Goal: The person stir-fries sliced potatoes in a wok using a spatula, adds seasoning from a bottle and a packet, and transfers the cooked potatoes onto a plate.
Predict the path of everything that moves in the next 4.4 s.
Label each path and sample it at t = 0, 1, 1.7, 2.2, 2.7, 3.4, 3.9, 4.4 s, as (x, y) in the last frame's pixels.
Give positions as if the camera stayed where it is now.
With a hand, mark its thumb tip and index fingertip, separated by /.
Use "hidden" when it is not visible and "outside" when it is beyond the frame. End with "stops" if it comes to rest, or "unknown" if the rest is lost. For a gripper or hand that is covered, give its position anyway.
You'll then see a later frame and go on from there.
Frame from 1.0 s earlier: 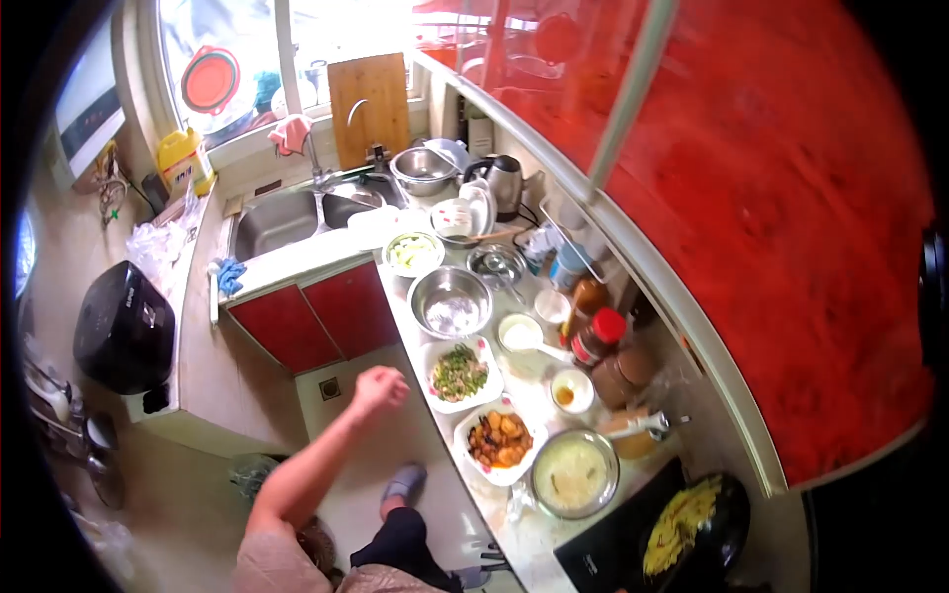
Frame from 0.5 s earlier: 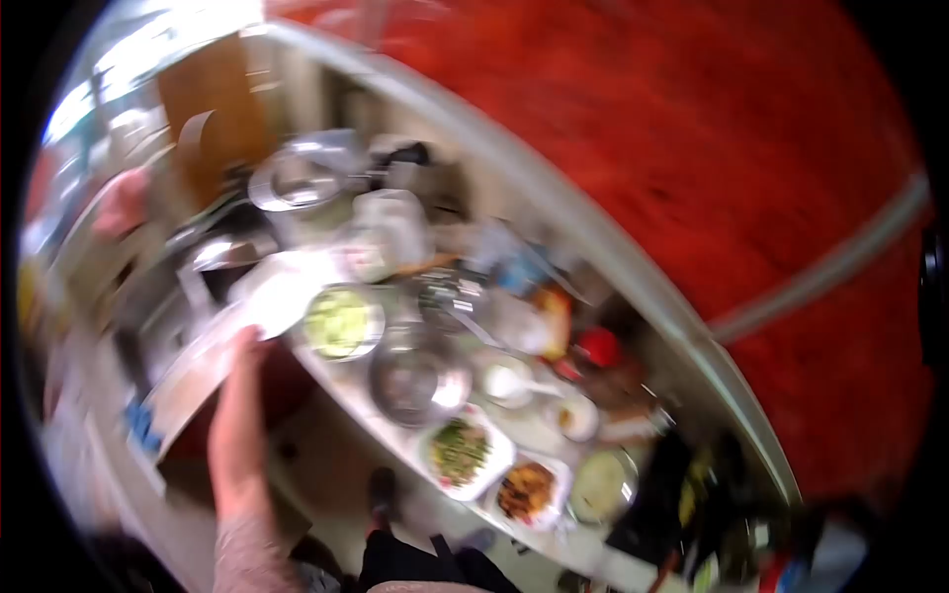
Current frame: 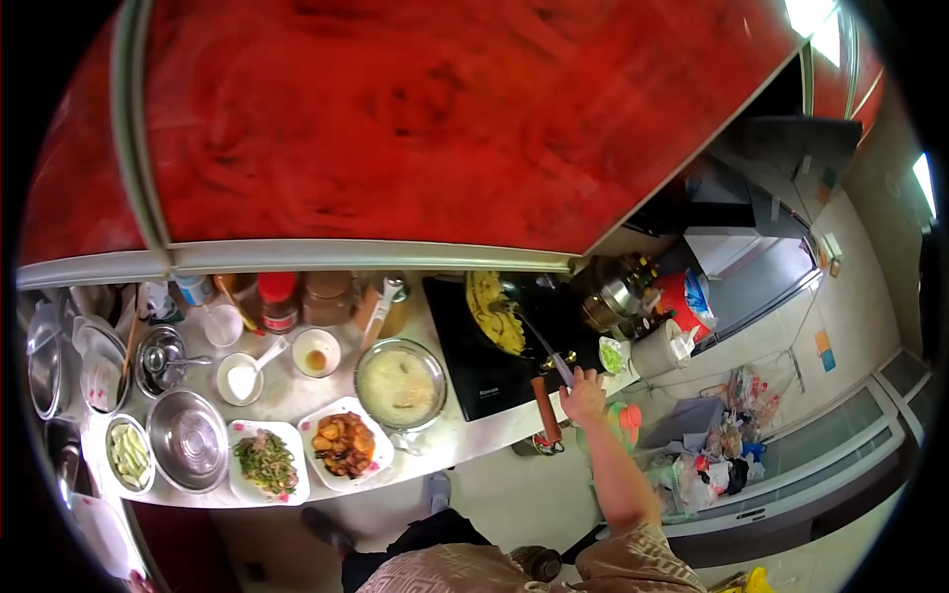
white square plate with floral print: hidden (465, 398) (486, 387) (508, 345) (520, 314) (529, 312) (495, 352) (483, 366)
long metal spatula: (540, 341) (569, 305) (548, 328) (551, 330) (594, 313) (589, 300) (563, 292) (568, 319)
stir-fried potato slices: (494, 311) (518, 296) (506, 299) (513, 300) (557, 285) (516, 318) (479, 360) (471, 373)
right hand: (561, 390)/(578, 370) (597, 334)/(595, 325) (567, 335)/(572, 346) (570, 340)/(569, 349) (617, 328)/(617, 337) (627, 340)/(622, 333) (584, 308)/(585, 311) (593, 315)/(599, 320)

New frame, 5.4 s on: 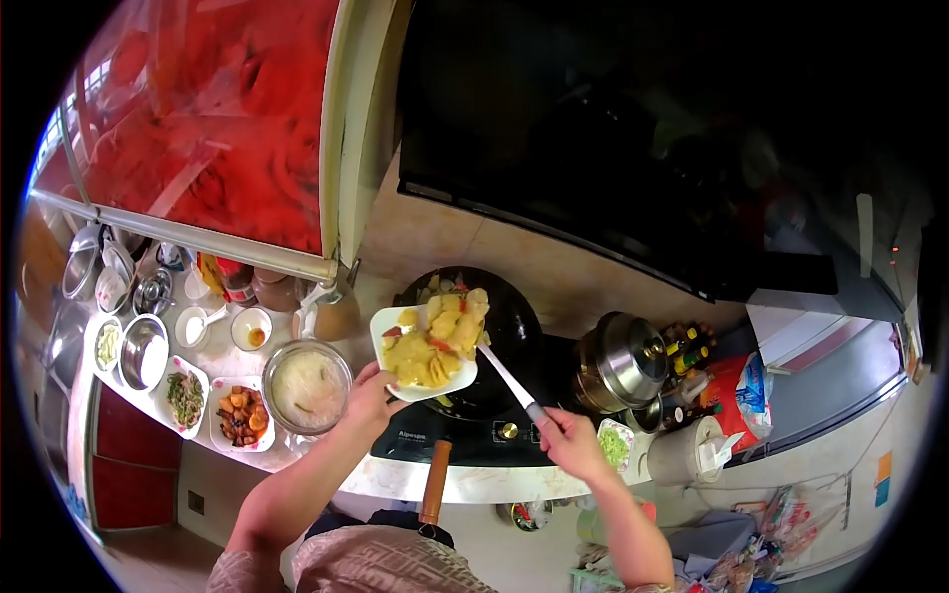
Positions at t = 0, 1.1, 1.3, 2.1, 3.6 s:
white square plate with floral print: (423, 353) (352, 454) (373, 465) (397, 443) (397, 443)
long metal spatula: (504, 374) (509, 397) (508, 404) (502, 388) (501, 368)
stir-fried potato slices: (430, 348) (354, 455) (374, 466) (397, 444) (397, 444)
left hand: (393, 382)/(392, 361) (332, 488)/(333, 468) (356, 495)/(356, 477) (426, 466)/(426, 465) (443, 497)/(434, 495)
right hand: (539, 420)/(534, 416) (532, 455)/(523, 454) (521, 459)/(517, 457) (507, 452)/(512, 456) (506, 404)/(514, 379)

